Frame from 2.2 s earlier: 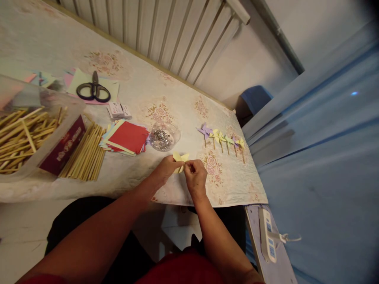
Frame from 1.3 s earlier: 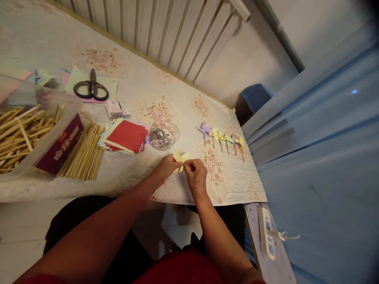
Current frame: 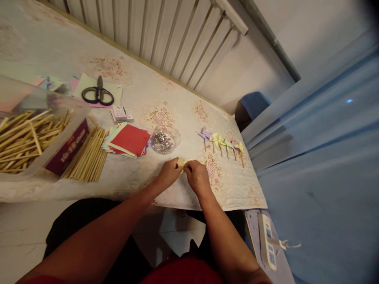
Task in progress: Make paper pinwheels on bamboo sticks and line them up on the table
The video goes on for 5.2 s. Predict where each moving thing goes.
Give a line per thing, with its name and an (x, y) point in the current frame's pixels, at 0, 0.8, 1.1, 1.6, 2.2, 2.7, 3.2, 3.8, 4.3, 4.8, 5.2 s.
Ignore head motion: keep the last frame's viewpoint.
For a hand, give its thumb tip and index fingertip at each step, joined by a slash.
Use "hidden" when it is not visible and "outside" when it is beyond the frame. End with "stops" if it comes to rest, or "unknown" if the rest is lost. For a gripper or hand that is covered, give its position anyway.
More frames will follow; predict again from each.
right hand: (187, 167)/(185, 170) (185, 166)/(184, 170) (185, 167)/(182, 170) (184, 167)/(181, 170) (183, 166)/(182, 169) (183, 166)/(182, 169) (183, 165)/(182, 168) (182, 165)/(182, 168) (183, 165)/(182, 167) (181, 165)/(182, 162) (182, 166)/(182, 166)

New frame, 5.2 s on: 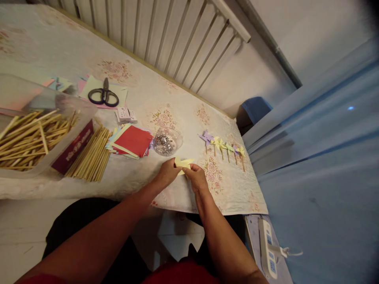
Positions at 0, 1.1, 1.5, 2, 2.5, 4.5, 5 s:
yellow paper pinwheel: (183, 164) (184, 166) (184, 167) (183, 168) (182, 170) hidden (176, 178)
right hand: (183, 168)/(184, 169) (183, 170)/(184, 170) (183, 171)/(184, 170) (183, 171)/(183, 171) (183, 174)/(182, 171) (82, 175)/(85, 178) (189, 221)/(178, 215)

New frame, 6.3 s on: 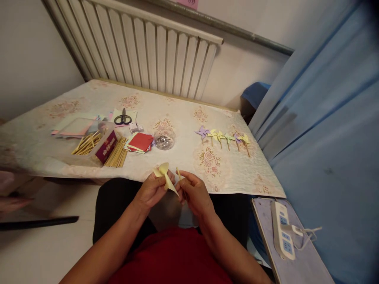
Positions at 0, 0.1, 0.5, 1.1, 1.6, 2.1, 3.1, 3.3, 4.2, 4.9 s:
yellow paper pinwheel: (165, 175) (165, 177) (163, 180) (160, 184) (162, 185) (162, 187) (162, 188) (162, 188) (160, 188) (159, 175)
bamboo stick: (179, 177) (177, 178) (172, 182) (167, 186) (168, 188) (167, 188) (167, 188) (168, 188) hidden (173, 187)
left hand: (169, 178)/(167, 178) (169, 179)/(166, 180) (167, 181)/(164, 183) (162, 183)/(158, 184) (164, 183)/(156, 185) (163, 184)/(156, 185) (163, 184)/(156, 185) (163, 183)/(156, 186) (163, 184)/(157, 183) (164, 176)/(160, 171)
right hand: (179, 181)/(176, 173) (177, 184)/(173, 175) (171, 186)/(169, 180) (165, 191)/(164, 187) (166, 191)/(165, 187) (165, 190)/(164, 188) (167, 193)/(164, 187) (168, 193)/(163, 187) (167, 197)/(159, 188) (174, 193)/(171, 186)

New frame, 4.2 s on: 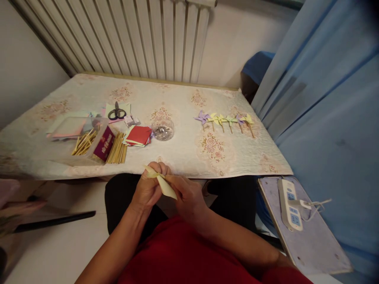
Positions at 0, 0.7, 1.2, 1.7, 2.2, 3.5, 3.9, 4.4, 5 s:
yellow paper pinwheel: (161, 180) (159, 167) (167, 163) (173, 160) (179, 149) (180, 148) stops
bamboo stick: hidden (176, 177) (178, 175) (183, 173) (186, 160) stops
left hand: (164, 175)/(158, 176) (164, 167)/(160, 163) (169, 163)/(165, 159) (176, 159)/(172, 157) (176, 155)/(174, 158) (183, 157)/(182, 158) (186, 155)/(184, 159) (180, 159)/(177, 159) (178, 160)/(175, 161)
right hand: (170, 187)/(161, 179) (178, 182)/(174, 176) (183, 183)/(182, 185) (186, 178)/(186, 181) (189, 164)/(189, 166) stops

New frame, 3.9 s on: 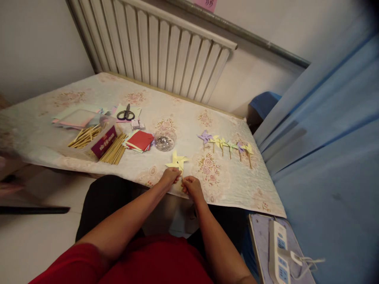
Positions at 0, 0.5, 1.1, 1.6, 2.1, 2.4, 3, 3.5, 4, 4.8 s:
yellow paper pinwheel: (178, 163) (178, 162) (179, 162) (179, 161) (179, 160) (184, 159) (234, 155) (248, 157) (248, 154) (249, 149)
bamboo stick: (182, 176) (182, 176) (182, 177) (182, 176) (183, 175) (185, 174) (232, 167) (248, 168) (250, 163) (249, 159)
left hand: (182, 172)/(179, 175) (175, 174)/(172, 173) (173, 174)/(170, 175) (177, 173)/(174, 176) (177, 176)/(177, 178) (173, 172)/(174, 173) (174, 169)/(175, 168) stops
right hand: (183, 180)/(183, 182) (183, 180)/(183, 182) (183, 180)/(183, 182) (183, 180)/(183, 181) (183, 179)/(183, 180) (183, 178)/(184, 178) (230, 172)/(228, 172) (249, 172)/(245, 172) (249, 167)/(246, 168) (247, 163)/(246, 164)

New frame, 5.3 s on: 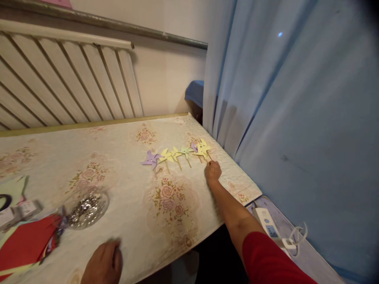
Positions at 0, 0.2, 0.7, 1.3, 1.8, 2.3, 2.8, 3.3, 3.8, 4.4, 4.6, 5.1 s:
red paper square: (25, 244) (25, 244) (25, 244) (25, 244) (25, 244) (25, 244) (25, 244) (33, 245) (5, 277) (104, 244) (125, 252) (130, 254)
left hand: (119, 250)/(121, 243) (120, 250)/(121, 243) (118, 249)/(121, 246) (113, 256)/(120, 255) (100, 267)/(108, 262) (18, 283)/(26, 280) (26, 247)/(12, 249) (21, 249)/(11, 253) outside/(3, 278) (97, 266)/(111, 246) outside/(132, 263) (122, 251)/(132, 229)
right hand: (209, 163)/(209, 164) (210, 164)/(210, 163) (211, 179)/(210, 174) (175, 216)/(172, 214) (172, 219)/(170, 217) stops

